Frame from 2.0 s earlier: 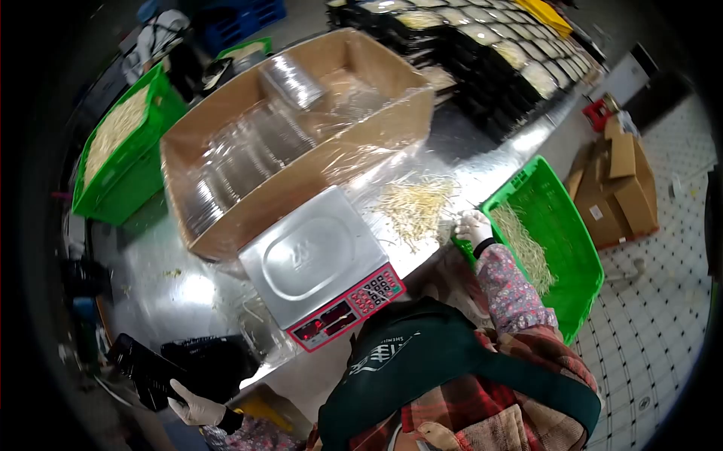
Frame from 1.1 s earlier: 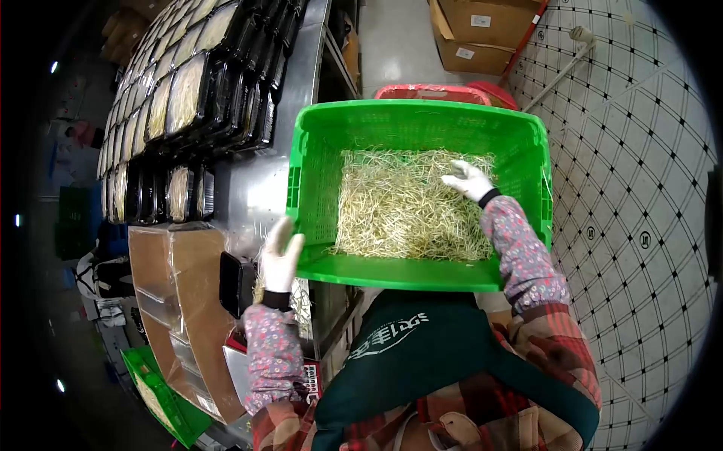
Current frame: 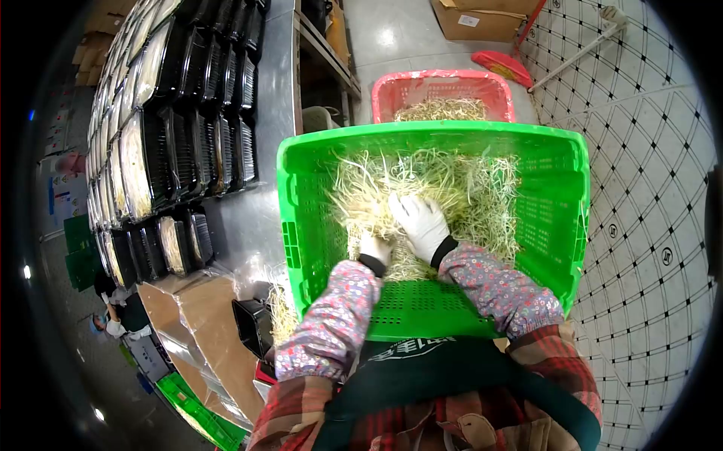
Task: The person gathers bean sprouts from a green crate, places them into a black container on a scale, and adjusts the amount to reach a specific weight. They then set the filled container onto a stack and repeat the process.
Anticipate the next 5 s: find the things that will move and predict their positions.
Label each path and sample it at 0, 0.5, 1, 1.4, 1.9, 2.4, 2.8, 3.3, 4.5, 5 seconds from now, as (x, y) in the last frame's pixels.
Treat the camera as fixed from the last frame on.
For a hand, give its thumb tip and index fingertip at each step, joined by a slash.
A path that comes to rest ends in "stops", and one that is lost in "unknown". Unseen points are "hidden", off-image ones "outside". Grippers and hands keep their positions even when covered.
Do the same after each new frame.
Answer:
bunch of bean sprouts: hidden hidden hidden (413, 237) (412, 229) (407, 249) (413, 229) (421, 239) (375, 246) (375, 244)
left hand: (387, 230)/(381, 219) (395, 230)/(390, 208) (399, 204)/(380, 186) (400, 259)/(389, 216) (393, 259)/(383, 243) (401, 276)/(400, 235) (403, 246)/(392, 209) (401, 260)/(395, 235) (280, 287)/(276, 274) (239, 352)/(231, 358)
right hand: (404, 238)/(398, 205) (409, 231)/(412, 206) (407, 209)/(418, 180) (436, 246)/(422, 202) (441, 229)/(426, 202) (418, 248)/(401, 200) (433, 239)/(428, 200) (441, 227)/(435, 214) (387, 259)/(390, 207) (392, 258)/(396, 214)

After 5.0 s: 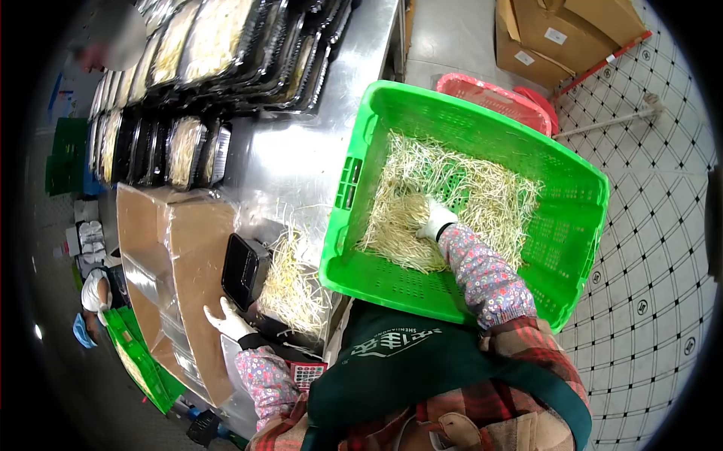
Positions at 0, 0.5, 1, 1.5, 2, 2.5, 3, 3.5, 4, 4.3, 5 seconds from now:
black plastic tray: (244, 271) (245, 269) (249, 345) (242, 393) (238, 399) (237, 396) (237, 403) (236, 391) (235, 395) (235, 391) (230, 400)
bunch of bean sprouts: (407, 218) (443, 209) (293, 288) (240, 395) (236, 397) (236, 393) (237, 403) (236, 390) (234, 388) (232, 390) (228, 396)
left hand: (221, 297)/(206, 303) (233, 294)/(234, 293) (266, 342)/(222, 346) (245, 396)/(233, 394) (243, 395)/(227, 390) (244, 394)/(228, 387) (231, 422)/(221, 416) (243, 399)/(228, 394) (246, 389)/(226, 384) (247, 382)/(227, 377) (238, 396)/(220, 395)
right hand: (419, 236)/(432, 196) (443, 230)/(445, 186) (306, 293)/(294, 280) (248, 386)/(237, 385) (249, 385)/(220, 379) (208, 362)/(209, 358) (238, 281)/(238, 278) (207, 344)/(201, 338) (222, 357)/(220, 349) (230, 390)/(208, 375) (171, 264)/(160, 239)

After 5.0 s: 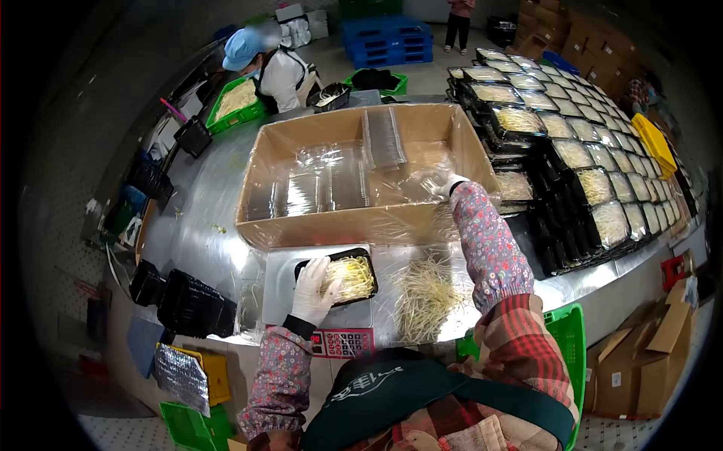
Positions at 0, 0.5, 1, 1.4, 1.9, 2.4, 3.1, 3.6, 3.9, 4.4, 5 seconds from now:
black plastic tray: (337, 278) (333, 281) (332, 282) (337, 277) (335, 279) (390, 300) (518, 175) stops
black plastic tray: hidden hidden hidden hidden hidden hidden hidden (178, 305) (157, 291) (399, 242) (425, 256)
clear plastic lid: (432, 183) (445, 150) (340, 277) (342, 276) (339, 279) (388, 299) (520, 172) stops
bunch of bean sprouts: (345, 277) (333, 282) (334, 284) (337, 280) (335, 282) (391, 300) (520, 173) stops
left hand: (336, 285)/(326, 261) (275, 283)/(264, 267) (304, 289)/(299, 277) (300, 267)/(304, 266) (307, 305)/(303, 299) (350, 297)/(346, 286) (270, 296)/(258, 282) (187, 314)/(184, 313) (176, 300)/(170, 306) (375, 276)/(382, 268) (521, 367)/(547, 353)
right hand: (433, 187)/(449, 172) (456, 150)/(457, 141) (366, 264)/(362, 245) (358, 252)/(361, 252) (369, 288)/(379, 285) (419, 292)/(424, 282) (521, 189)/(512, 195) (485, 240)/(481, 239) (415, 272)/(416, 269) (378, 341)/(387, 317) (523, 407)/(541, 402)

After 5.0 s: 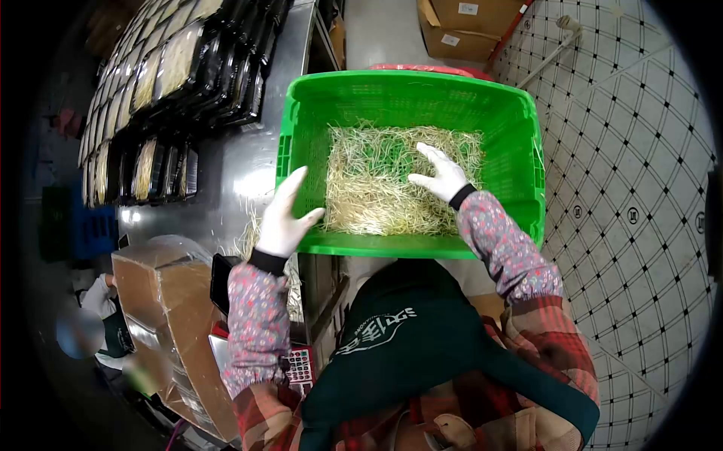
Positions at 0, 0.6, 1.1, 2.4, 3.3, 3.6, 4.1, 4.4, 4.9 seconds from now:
bunch of bean sprouts: hidden hidden hidden hidden hidden hidden (391, 193) (406, 180) (381, 180)
left hand: (316, 215)/(302, 175) (369, 212)/(369, 193) (350, 210)/(357, 170) (357, 217)/(362, 207) (360, 207)/(363, 192) (367, 214)/(380, 184) (385, 202)/(376, 181) (384, 196)/(381, 176) (362, 208)/(369, 182)
right hand: (411, 183)/(419, 148) (393, 202)/(380, 187) (380, 198)/(382, 160) (421, 211)/(414, 207) (429, 149)/(430, 145) (400, 195)/(394, 153) (417, 190)/(413, 185) (436, 162)/(433, 158) (403, 180)/(403, 156)

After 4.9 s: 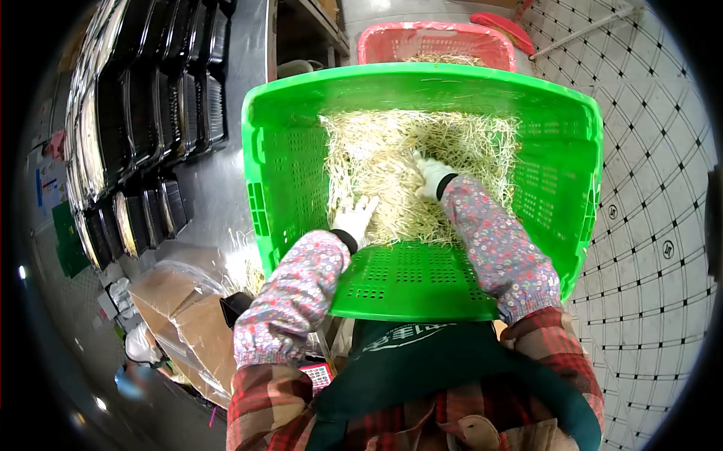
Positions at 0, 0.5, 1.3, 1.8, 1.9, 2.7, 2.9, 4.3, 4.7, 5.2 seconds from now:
black plastic tray: (236, 308) (236, 308) (245, 304) (217, 390) (219, 402) (265, 401) (262, 398) (260, 403) (261, 397) (258, 404)
bunch of bean sprouts: (391, 192) (372, 205) (370, 174) (234, 359) (227, 374) (262, 400) (260, 396) (259, 407) (258, 397) (255, 405)
left hand: (368, 229)/(376, 197) (218, 277)/(211, 266) (249, 332)/(245, 336) (219, 388)/(207, 395) (227, 397)/(210, 403) (266, 402)/(251, 402) (266, 404)/(252, 404) (272, 416)/(259, 420) (266, 403)/(253, 404) (272, 406)/(247, 409)
right hand: (418, 191)/(418, 155) (388, 220)/(388, 168) (381, 205)/(375, 144) (246, 360)/(224, 350) (238, 376)/(225, 372) (270, 399)/(250, 400) (258, 388)/(246, 383) (248, 395)/(231, 383) (240, 389)/(238, 386) (242, 395)/(219, 388)

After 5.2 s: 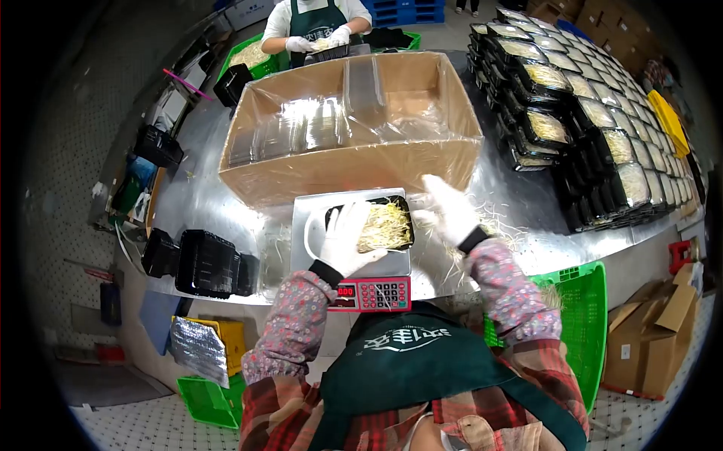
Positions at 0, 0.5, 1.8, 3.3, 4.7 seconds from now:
clear plastic lid: hidden hidden (430, 105) (371, 229) (371, 231)
left hand: (381, 253)/(366, 206) (385, 237)/(374, 205) (364, 263)/(361, 250) (335, 216)/(334, 212) (337, 222)/(327, 212)
right hand: (419, 219)/(428, 185) (366, 218)/(376, 192) (441, 92)/(440, 79) (388, 196)/(391, 199) (401, 207)/(406, 206)

